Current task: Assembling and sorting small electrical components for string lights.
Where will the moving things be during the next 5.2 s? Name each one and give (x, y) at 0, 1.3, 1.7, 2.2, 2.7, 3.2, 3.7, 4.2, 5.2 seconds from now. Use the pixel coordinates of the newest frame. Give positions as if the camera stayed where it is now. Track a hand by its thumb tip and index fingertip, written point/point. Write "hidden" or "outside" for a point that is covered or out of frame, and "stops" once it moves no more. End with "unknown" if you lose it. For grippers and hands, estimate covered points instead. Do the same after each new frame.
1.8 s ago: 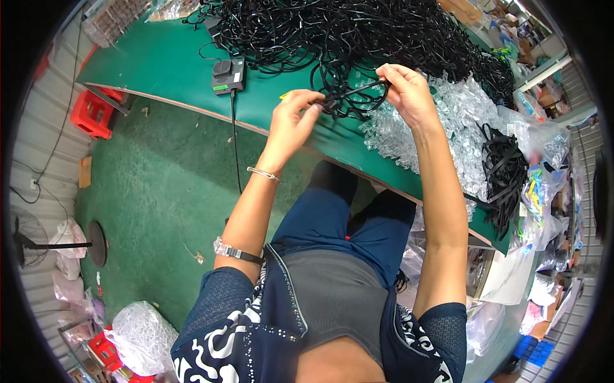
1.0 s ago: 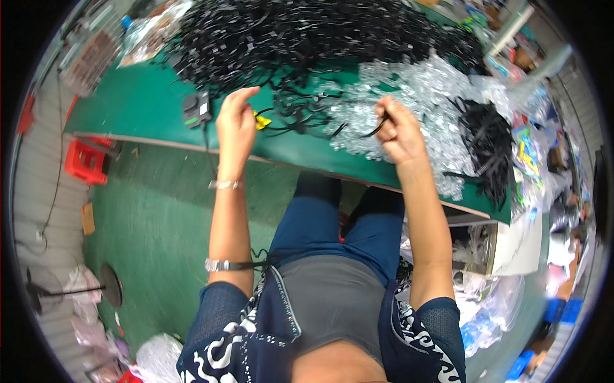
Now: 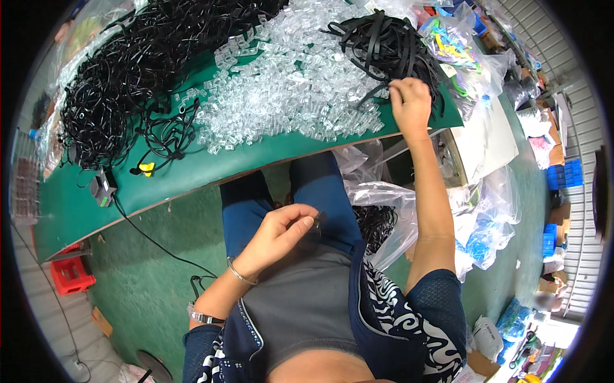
black cord with end connectors: (316, 226) (272, 188) (277, 193) (286, 200) (290, 205) (302, 242) (311, 225) (316, 218) (312, 202)
flat black rubber strap: (376, 92) (283, 203) (287, 203) (291, 207) (295, 213) (307, 237) (322, 205) (323, 189) (335, 170)
left hand: (315, 222)/(318, 217) (262, 199)/(272, 185) (274, 209)/(277, 192) (284, 212)/(287, 195) (289, 218)/(286, 202) (295, 241)/(300, 236) (305, 226)/(307, 225) (311, 215)/(311, 216) (298, 133)/(300, 124)
right hand: (394, 91)/(394, 85) (294, 212)/(291, 201) (293, 209)/(287, 205) (295, 206)/(290, 209) (304, 207)/(297, 210) (313, 230)/(310, 231) (334, 182)/(321, 185) (318, 191)/(315, 188) (338, 175)/(331, 175)

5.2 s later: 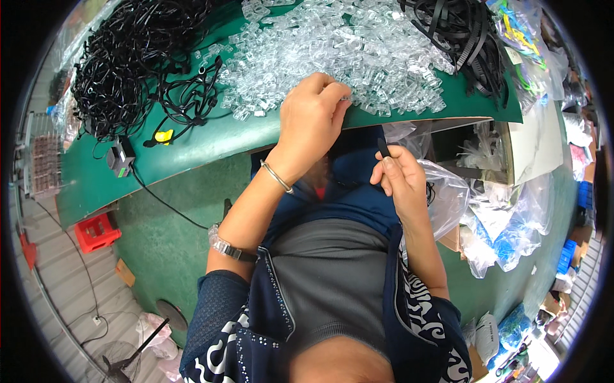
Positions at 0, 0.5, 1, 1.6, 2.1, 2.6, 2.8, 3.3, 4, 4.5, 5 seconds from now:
black cord with end connectors: (353, 185) (346, 196) (342, 197) (356, 182) (367, 170) (364, 178) (361, 189) (359, 195) (357, 203) hidden hidden
flat black rubber strap: (384, 150) (363, 157) (353, 164) (381, 176) (395, 128) (418, 134) (389, 144) (373, 169) (363, 181) (338, 185) (341, 188)
clear plastic slider: (345, 98) (348, 146) (344, 154) (365, 166) hidden hidden hidden hidden hidden (349, 184) (342, 188)
clear plastic buckle: hidden hidden hidden hidden hidden (374, 79) (371, 135) (359, 160) (345, 183) hidden hidden
left hand: (345, 102)/(347, 92) (332, 141)/(348, 141) (330, 149)/(345, 151) (357, 160)/(354, 171) (360, 45)/(360, 37) (362, 64)/(370, 75) (355, 120)/(365, 131) (343, 144)/(358, 154) (343, 180)/(351, 173) (329, 178)/(328, 185) (330, 186)/(328, 189)
right hand: (386, 158)/(378, 156) (367, 167)/(367, 160) (358, 170)/(358, 168) (361, 174)/(370, 159) (400, 147)/(405, 135) (415, 149)/(415, 131) (389, 160)/(392, 141) (364, 176)/(369, 160) (365, 171)/(366, 172) (342, 192)/(350, 171) (340, 195)/(342, 176)

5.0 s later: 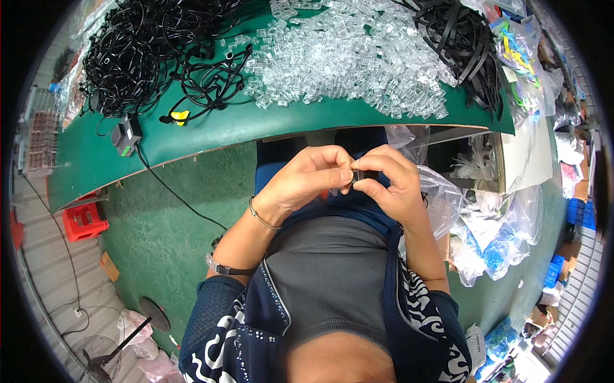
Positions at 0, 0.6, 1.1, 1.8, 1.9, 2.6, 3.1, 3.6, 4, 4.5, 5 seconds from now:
black cord with end connectors: hidden hidden hidden hidden hidden (361, 180) (374, 181) (380, 176) (383, 173) (364, 157) (320, 169)
flat black rubber strap: (359, 175) (351, 174) (365, 181) (378, 173) (379, 173) (325, 162) hidden hidden hidden hidden hidden
flat black rubber strap: hidden hidden hidden hidden hidden hidden hidden (472, 69) (479, 168) (372, 179) (370, 192)
clear plastic buckle: hidden (336, 174) (344, 174) (355, 174) (355, 175) (269, 139) (349, 145) (349, 155) (339, 145) (336, 166) (352, 190)
left hand: (350, 172)/(346, 176) (364, 178)/(355, 170) (352, 172)/(356, 190) (350, 169)/(355, 177) (351, 172)/(355, 180) (262, 122)/(270, 124) (366, 158)/(366, 156) (363, 169)/(372, 169) (359, 159)/(368, 152) (355, 172)/(358, 155) (355, 193)/(362, 171)
right hand: (356, 182)/(360, 165) (365, 173)/(365, 176) (372, 180)/(366, 187) (359, 187)/(368, 163) (360, 186)/(369, 164) (363, 185)/(365, 170) (312, 246)/(322, 230) (472, 78)/(468, 68) (484, 141)/(486, 132) (373, 176)/(368, 171) (375, 185)/(370, 187)

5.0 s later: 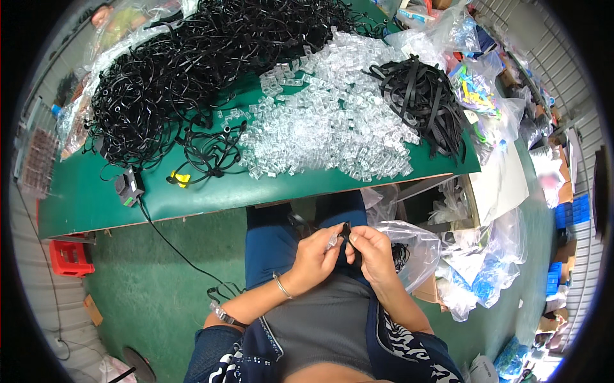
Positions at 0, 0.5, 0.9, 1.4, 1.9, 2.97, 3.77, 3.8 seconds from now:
black cord with end connectors: (305, 225) (294, 222) (307, 225) (344, 260) (343, 244) (349, 243) (348, 229) (349, 228)
flat black rubber strap: (349, 241) (350, 236) (346, 239) (349, 257) (352, 224) (392, 172) (375, 154) (375, 157)
clear plastic buckle: (333, 241) (336, 241) (326, 243) (328, 255) (323, 238) (322, 242) (321, 234) (323, 233)
left hand: (336, 243)/(341, 224) (336, 241)/(344, 219) (337, 243)/(337, 232) (339, 262)/(340, 256) (336, 246)/(340, 240) (341, 250)/(346, 242) (336, 238)/(342, 232) (337, 238)/(343, 233)
right hand: (353, 235)/(349, 237) (352, 226)/(347, 229) (355, 231)/(348, 231) (354, 254)/(352, 255) (371, 218)/(361, 213) (423, 94)/(395, 108) (395, 114)/(364, 121) (394, 118)/(364, 125)

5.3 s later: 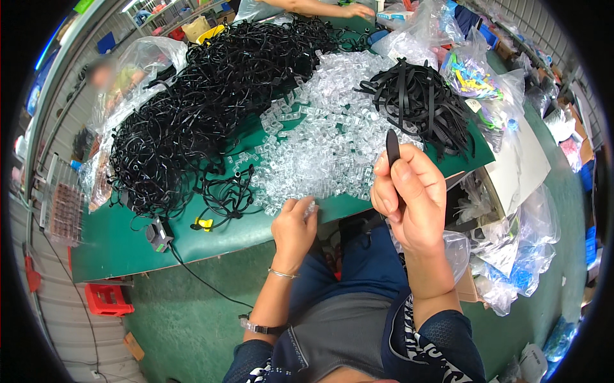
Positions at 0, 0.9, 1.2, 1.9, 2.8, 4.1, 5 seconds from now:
flat black rubber strap: (394, 163) (381, 189) (368, 212) (349, 230) (348, 232) (352, 255) (337, 246)
clear plastic slider: hidden hidden hidden hidden (311, 210) (338, 250) hidden
clear plastic buckle: hidden hidden hidden hidden hidden (316, 243) (327, 249)
left hand: (313, 209)/(311, 200) (310, 210)/(309, 201) (310, 211)/(308, 203) (308, 208)/(307, 201) (312, 214)/(308, 209) (332, 246)/(332, 249) (321, 249)/(326, 249)
right hand: (402, 161)/(379, 169) (387, 198)/(368, 202) (375, 220)/(363, 225) (356, 238)/(347, 242) (356, 239)/(347, 245) (331, 259)/(336, 243) (345, 257)/(341, 245)

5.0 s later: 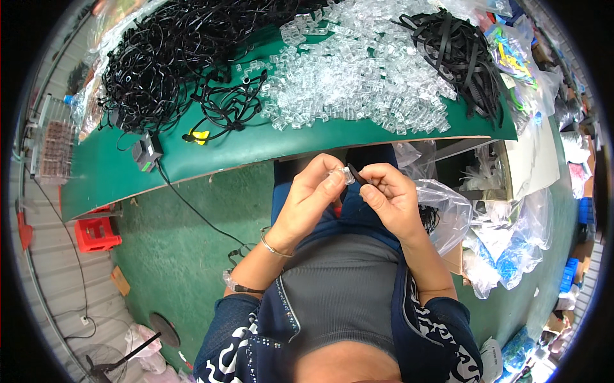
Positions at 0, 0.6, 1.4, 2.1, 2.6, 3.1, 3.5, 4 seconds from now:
flat black rubber strap: (357, 175) (357, 184) (361, 186) (347, 188) (348, 185) (343, 205) (345, 205) (357, 202)
clear plastic slider: hidden hidden hidden (351, 186) hidden hidden hidden (350, 203)
clear plastic buckle: (346, 175) (338, 174) (346, 187) hidden hidden (321, 206) hidden hidden
left hand: (341, 175)/(345, 176) (323, 166)/(336, 180) (343, 184)/(352, 177) (333, 182)/(333, 189) (339, 192)/(339, 179) (345, 211)/(338, 212) (330, 197)/(333, 214) (338, 201)/(346, 205)
right hand: (364, 189)/(362, 175) (353, 191)/(355, 179) (374, 185)/(369, 184) (349, 194)/(349, 179) (354, 184)/(362, 176) (347, 203)/(350, 208) (358, 200)/(358, 215) (342, 217)/(342, 195)

